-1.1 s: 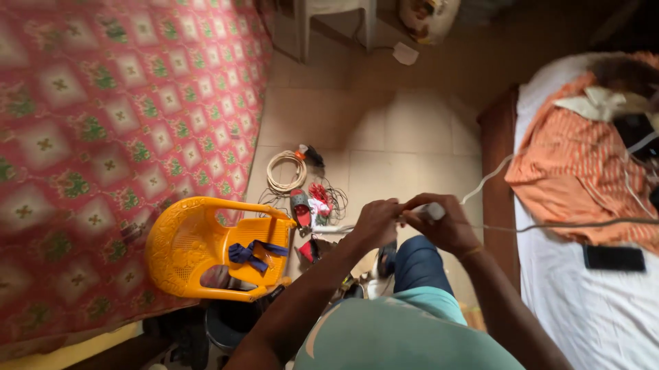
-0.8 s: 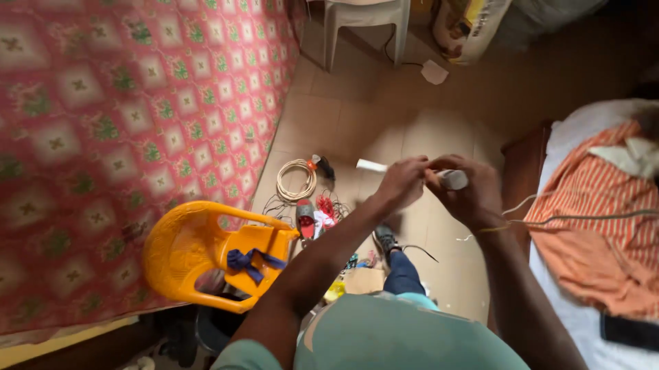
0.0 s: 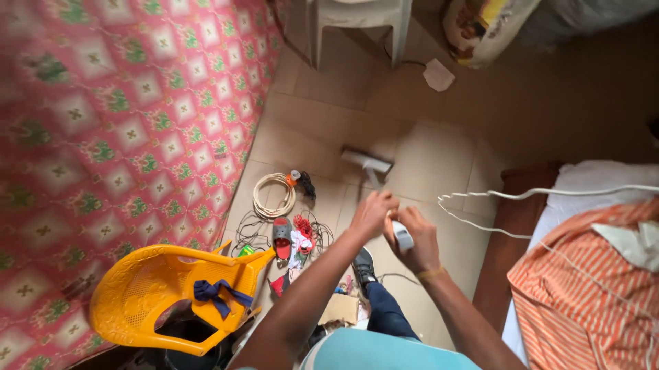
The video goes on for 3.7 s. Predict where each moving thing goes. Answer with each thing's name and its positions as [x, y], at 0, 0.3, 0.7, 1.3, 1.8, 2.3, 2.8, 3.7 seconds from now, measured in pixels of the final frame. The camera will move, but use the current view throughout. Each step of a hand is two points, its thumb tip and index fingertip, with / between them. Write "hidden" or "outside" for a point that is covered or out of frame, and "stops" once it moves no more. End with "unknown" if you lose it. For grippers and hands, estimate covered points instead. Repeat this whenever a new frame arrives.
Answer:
long-handled broom with white head: [376, 186] [382, 194] [469, 129] [388, 164] [386, 129] [337, 175] [300, 193] [308, 254]
left hand: [394, 216]/[394, 213] [413, 206]/[414, 201] [460, 172]/[468, 152] [401, 207]/[405, 200] [402, 160]/[401, 155] [377, 184]/[374, 180] [332, 204]/[328, 200] [341, 251]/[343, 247]
right hand: [387, 222]/[393, 215] [410, 206]/[414, 204] [453, 162]/[457, 154] [396, 215]/[400, 206] [390, 174]/[392, 163] [378, 192]/[377, 187] [325, 223]/[322, 217] [320, 295]/[319, 285]

